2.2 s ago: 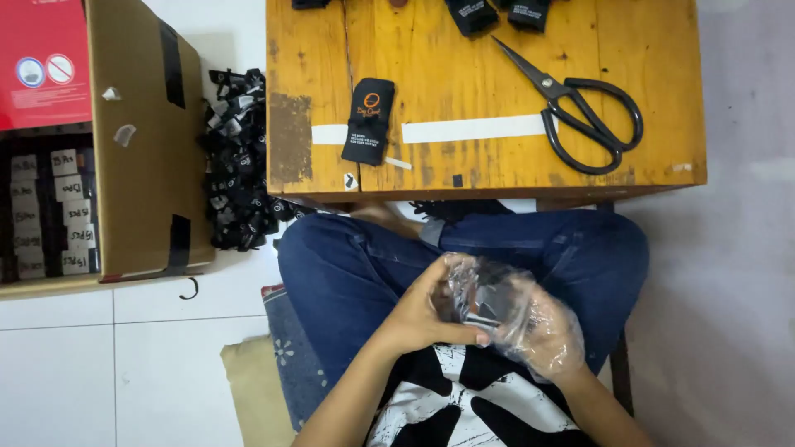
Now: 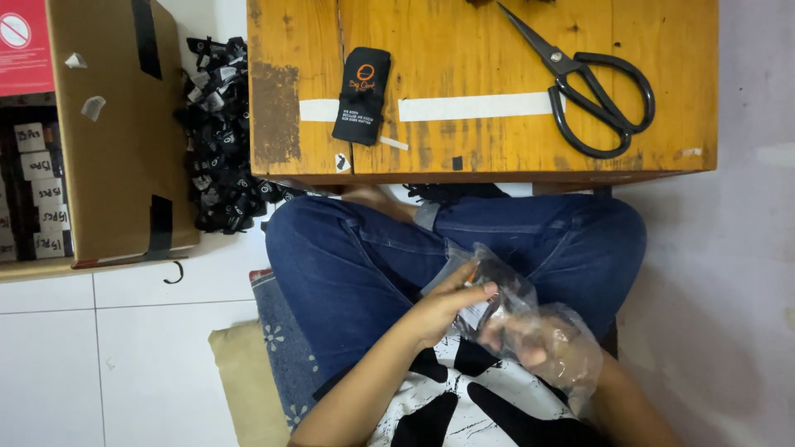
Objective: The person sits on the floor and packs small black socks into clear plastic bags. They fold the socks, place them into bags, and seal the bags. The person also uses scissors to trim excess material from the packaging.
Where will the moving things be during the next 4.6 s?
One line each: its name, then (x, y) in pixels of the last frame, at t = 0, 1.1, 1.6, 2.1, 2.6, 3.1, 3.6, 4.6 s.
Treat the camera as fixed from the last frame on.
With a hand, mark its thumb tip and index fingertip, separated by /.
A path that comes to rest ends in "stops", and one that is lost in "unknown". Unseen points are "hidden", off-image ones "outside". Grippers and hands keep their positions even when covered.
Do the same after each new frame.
clear plastic bag of black fabric pieces: (512, 319) (521, 307) (513, 309) (504, 313) (500, 298) (507, 304) (520, 292) (533, 265)
left hand: (493, 289)/(478, 258) (505, 322)/(502, 279) (451, 262)/(492, 256) (426, 242)/(471, 265) (469, 279)/(480, 268) (414, 249)/(485, 238) (474, 248)/(499, 257) (481, 263)/(512, 282)
right hand: (529, 346)/(495, 327) (561, 293)/(573, 277) (559, 321)/(526, 328) (543, 320)/(515, 333) (575, 272)/(514, 264) (568, 306)/(504, 290) (582, 304)/(520, 281) outside/(628, 362)

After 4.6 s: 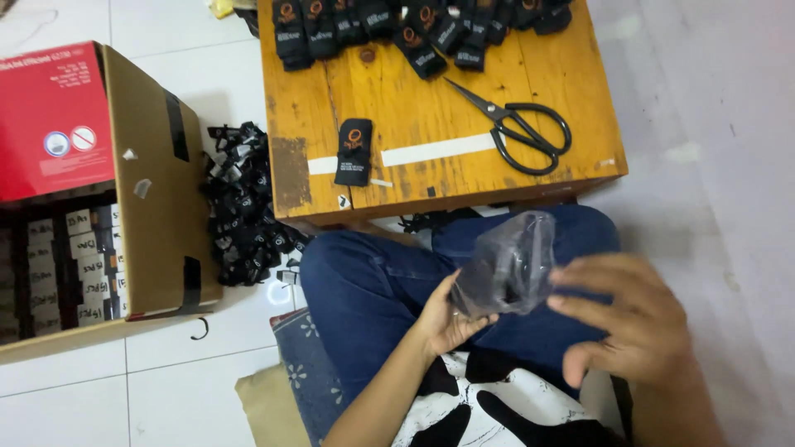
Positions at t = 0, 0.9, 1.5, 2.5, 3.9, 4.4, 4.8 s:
clear plastic bag of black fabric pieces: (506, 267) (522, 135) (496, 48) (478, 128) (486, 160) (488, 134) (497, 129)
left hand: (463, 271)/(492, 285) (406, 183)/(399, 153) (385, 2)/(426, 14) (434, 146)/(437, 127) (457, 116)/(449, 64) (472, 137)/(475, 106) (466, 154)/(479, 161)
right hand: (556, 376)/(552, 301) (624, 113)/(618, 107) (570, 37)/(559, 20) (529, 83)/(503, 46) (524, 100)/(508, 76) (528, 144)/(490, 133) (557, 140)/(519, 110)

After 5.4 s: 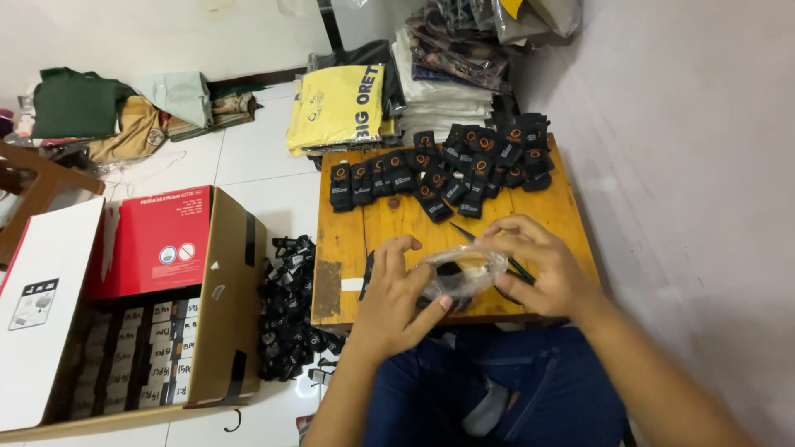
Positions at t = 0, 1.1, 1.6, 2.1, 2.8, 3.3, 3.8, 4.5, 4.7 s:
clear plastic bag of black fabric pieces: (457, 276) (457, 268) (457, 273) (455, 271) (442, 266) (448, 264) (438, 265) stops
stack of black, orange and white fabric labels: hidden hidden hidden hidden hidden hidden hidden (477, 334) (462, 345)
left hand: (451, 303)/(430, 281) (436, 268)/(438, 271) (453, 281)/(425, 264) (428, 290)/(418, 242) (419, 251)/(401, 231) (414, 279)/(418, 243) (422, 263)/(400, 232) (477, 378)/(475, 329) (456, 334)/(478, 317)
right hand: (482, 286)/(474, 246) (473, 258)/(473, 262) (466, 270)/(475, 253) (495, 265)/(501, 188) (474, 276)/(470, 280) (472, 245)/(466, 211) (492, 171)/(501, 135) (494, 334)/(491, 312) (487, 345)/(487, 326)

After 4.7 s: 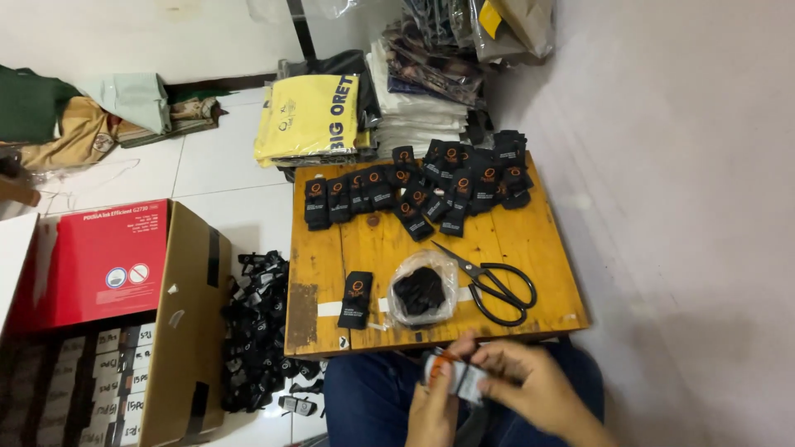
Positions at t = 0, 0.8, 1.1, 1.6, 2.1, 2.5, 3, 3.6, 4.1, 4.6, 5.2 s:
stack of black, orange and white fabric labels: (455, 376) (426, 390) (441, 366) (447, 371) (445, 372) (419, 367) (418, 391) (429, 390) (431, 392) (469, 409) (455, 382)
black fabric label with orange logo: hidden (500, 281) (460, 368) (464, 379) hidden hidden hidden hidden hidden hidden hidden
black fabric label with orange logo: hidden hidden hidden hidden hidden hidden hidden (525, 231) (516, 283) (479, 408) (458, 378)
left hand: (448, 367)/(470, 345) (414, 360)/(438, 364) (430, 362)/(453, 353) (409, 354)/(457, 350) (432, 351)/(452, 346) (415, 343)/(422, 339) (421, 362)/(429, 360) (433, 362)/(439, 360) (432, 359)/(441, 358) (452, 354)/(482, 384) (447, 369)/(469, 374)
right hand: (480, 375)/(479, 354) (509, 271)/(511, 255) (455, 373)/(457, 345) (448, 390)/(451, 362) (450, 398)/(447, 375) (488, 320)/(489, 316) (493, 159)/(496, 148) (510, 229)/(527, 202) (528, 289)/(510, 286) (492, 403)/(445, 373) (462, 382)/(463, 367)

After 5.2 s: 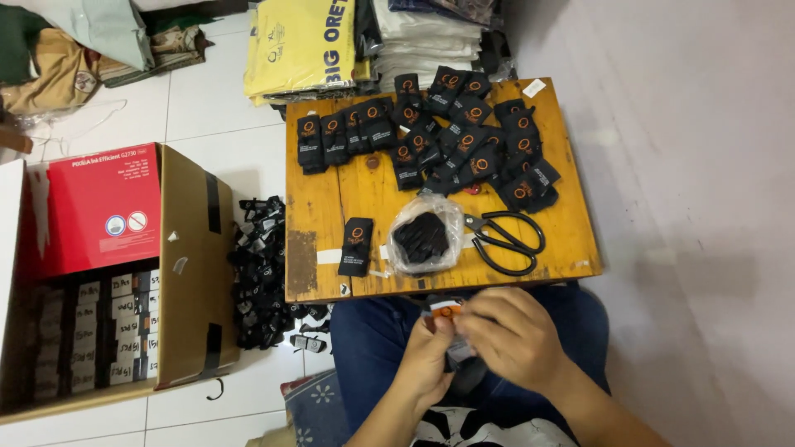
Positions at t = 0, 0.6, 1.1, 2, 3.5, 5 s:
stack of black, orange and white fabric labels: (452, 333) (446, 331) (450, 330) (442, 329) (444, 318) (437, 328)
black fabric label with orange logo: (544, 175) (544, 175) (549, 189) (443, 321) hidden hidden
left hand: (444, 319)/(468, 323) (463, 318)/(459, 297) (469, 322)/(462, 302) (434, 317)/(458, 306) (441, 340)/(458, 307) (437, 330)/(457, 312)
right hand: (458, 334)/(460, 320) (526, 231)/(539, 211) (532, 196)/(546, 168) (462, 366)/(446, 340) (477, 318)/(469, 301) (486, 307)/(478, 279)

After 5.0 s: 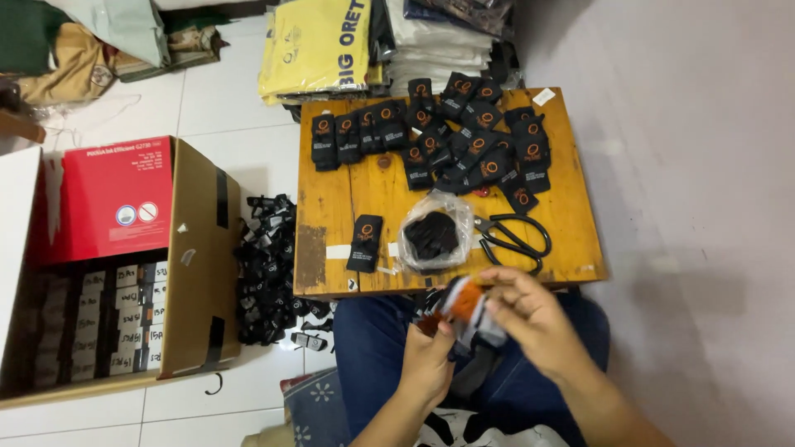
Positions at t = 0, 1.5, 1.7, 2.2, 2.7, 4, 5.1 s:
stack of black, orange and white fabric labels: (445, 323) (450, 328) (450, 329) (477, 347) (477, 342) (458, 318) (453, 326)
black fabric label with orange logo: (519, 194) (520, 191) (530, 192) (494, 357) (490, 343) hidden hidden
black fabric label with orange logo: hidden hidden hidden hidden hidden (543, 150) (548, 178)
left hand: (446, 323)/(464, 307) (464, 317)/(448, 282) (461, 319)/(449, 287) (479, 334)/(505, 323) (482, 334)/(494, 321) (475, 320)/(474, 302) (467, 330)/(462, 299)
right hand: (492, 304)/(485, 277) (506, 198)/(523, 176) (549, 198)/(541, 184) (495, 332)/(469, 319) (480, 330)/(491, 307) (486, 321)/(482, 304) (539, 206)/(551, 188)

